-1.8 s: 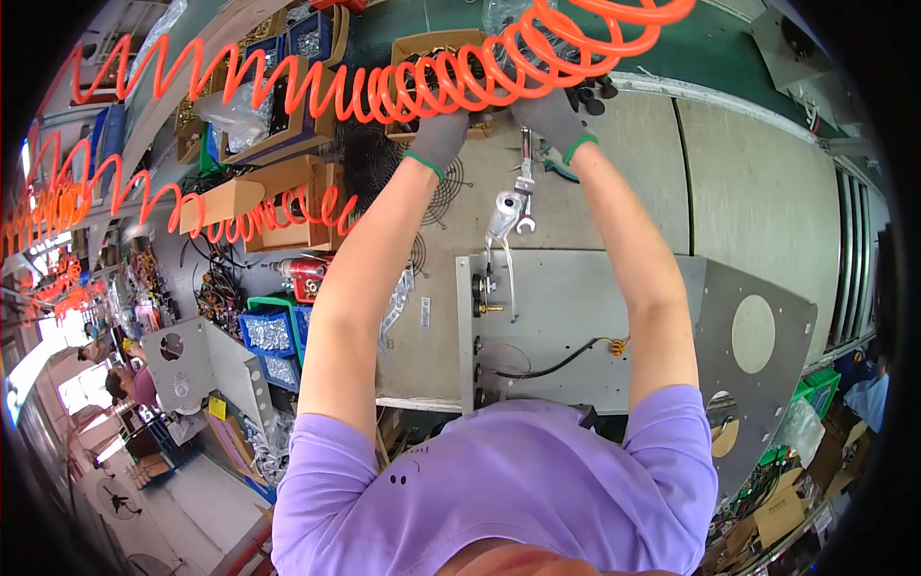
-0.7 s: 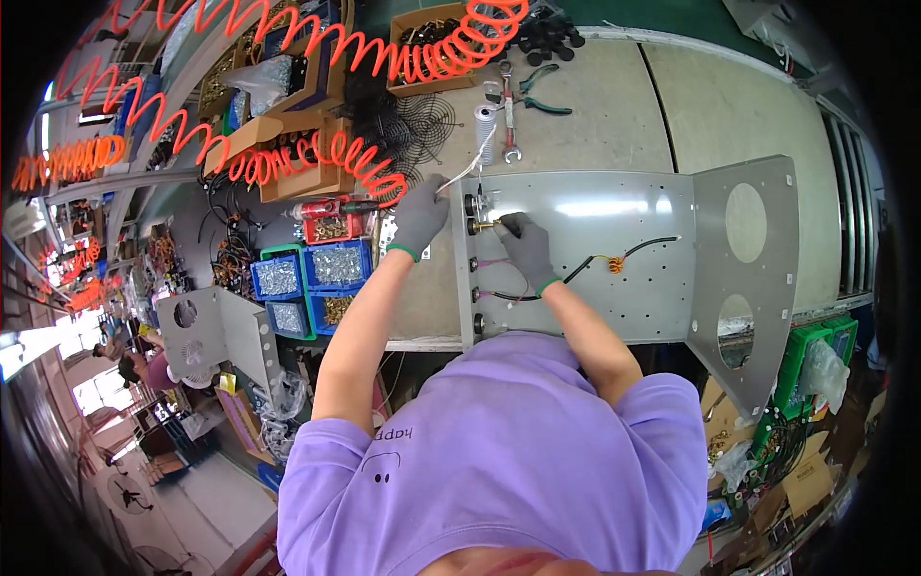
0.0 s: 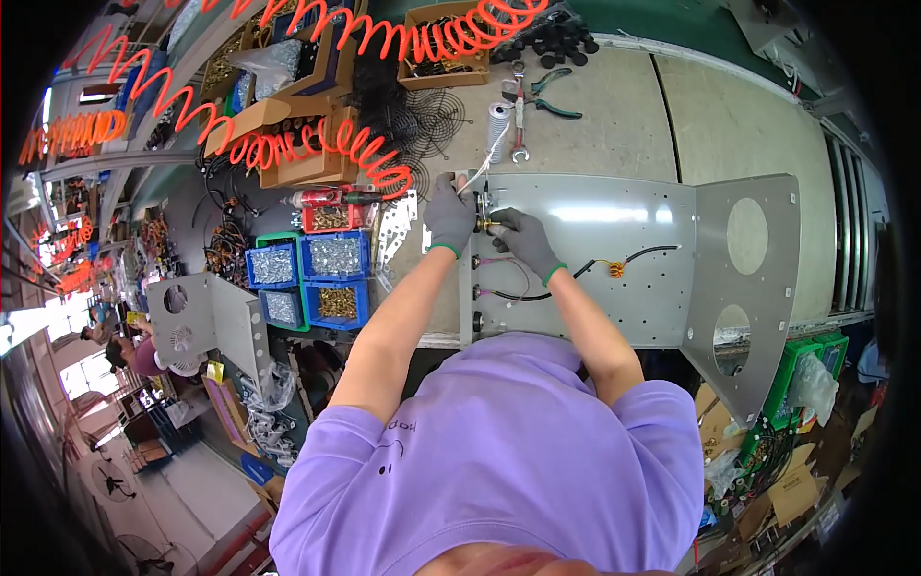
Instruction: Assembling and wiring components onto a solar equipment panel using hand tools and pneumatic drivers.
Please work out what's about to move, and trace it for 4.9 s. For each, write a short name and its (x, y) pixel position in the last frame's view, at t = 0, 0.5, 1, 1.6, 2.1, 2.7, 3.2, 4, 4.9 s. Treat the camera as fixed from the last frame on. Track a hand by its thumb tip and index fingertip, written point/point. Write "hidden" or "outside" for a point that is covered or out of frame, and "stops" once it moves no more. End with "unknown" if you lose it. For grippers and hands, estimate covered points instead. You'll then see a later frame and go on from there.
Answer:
silver combination wrench with red band: (520, 112) (520, 112) (520, 112) (520, 112) (520, 112) (539, 104) (567, 197) (525, 228) (512, 179)
left hand: (464, 179)/(449, 177) (466, 182)/(450, 182) (465, 180)/(451, 178) (466, 185)/(451, 182) (465, 183)/(452, 181) (472, 185)/(457, 184) (473, 181)/(458, 179) (474, 178)/(461, 179) (484, 180)/(476, 181)
right hand: (496, 227)/(491, 220) (512, 209)/(510, 205) (513, 209)/(510, 204) (491, 220)/(492, 218) (490, 217)/(493, 213) (553, 124)/(561, 123) (579, 188)/(586, 183) (536, 213)/(533, 225) (519, 182)/(523, 178)

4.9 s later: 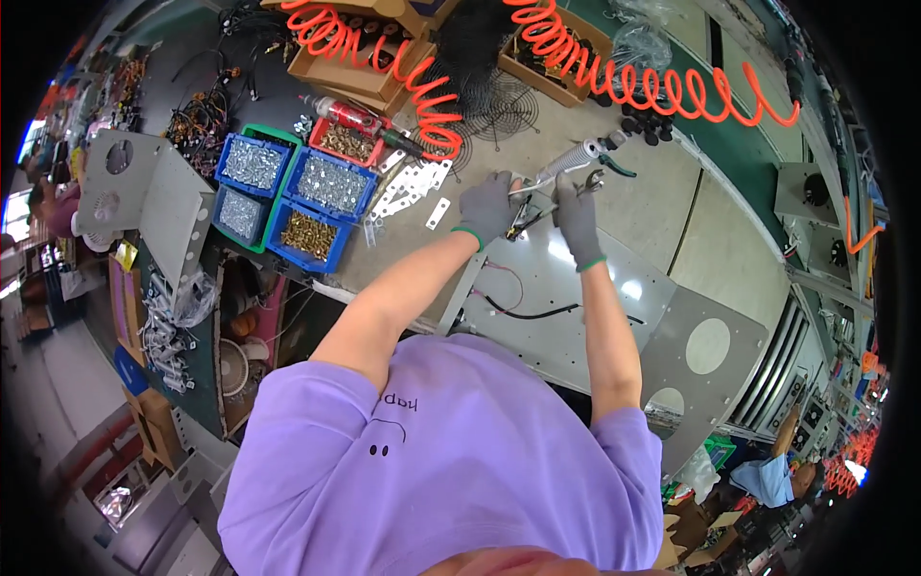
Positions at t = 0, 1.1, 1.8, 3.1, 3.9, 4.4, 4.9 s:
silver combination wrench with red band: (555, 206) (536, 229) (539, 233) (635, 188) stops
pneumatic angle driver with orange hose: hidden hidden hidden (831, 131) (820, 111) (800, 206) (586, 293)
silver coil spring component with white lead: (568, 161) (568, 161) (568, 161) (572, 157) (572, 170) (518, 220) (511, 245)
right hand: (551, 208)/(555, 205) (546, 207)/(541, 220) (555, 205)/(542, 217) (819, 199)/(810, 197) (813, 95)/(812, 119) (807, 191)/(788, 173) (587, 283)/(575, 274)

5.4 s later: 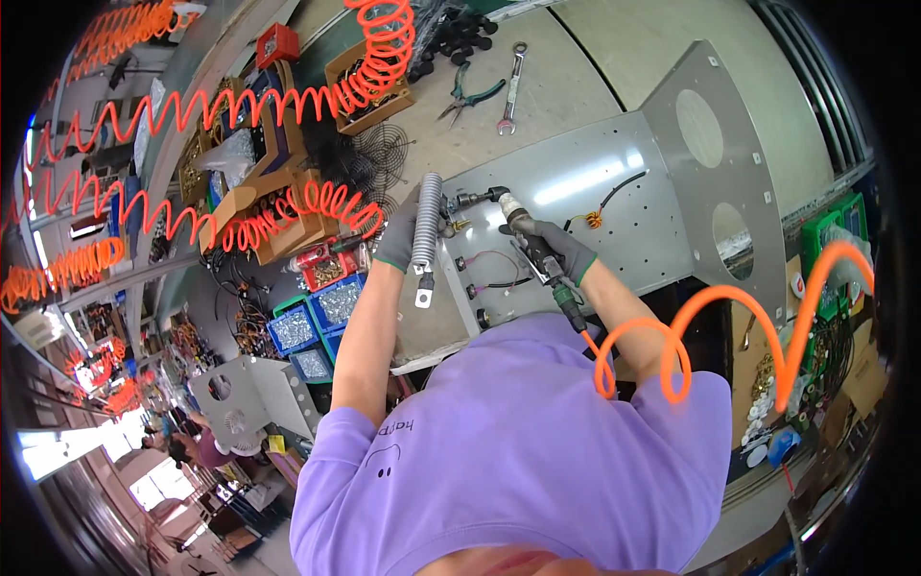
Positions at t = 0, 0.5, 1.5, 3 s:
pneumatic angle driver with orange hose: (534, 249) (525, 246) (513, 251) (508, 256)
silver coil spring component with white lead: (427, 226) (434, 240) stops
left hand: (428, 202)/(435, 182) (428, 189)/(408, 190) (425, 200)/(416, 185) (432, 201)/(421, 188)
right hand: (519, 232)/(514, 237) (509, 239)/(504, 241) (497, 248)/(499, 242) (491, 249)/(492, 249)

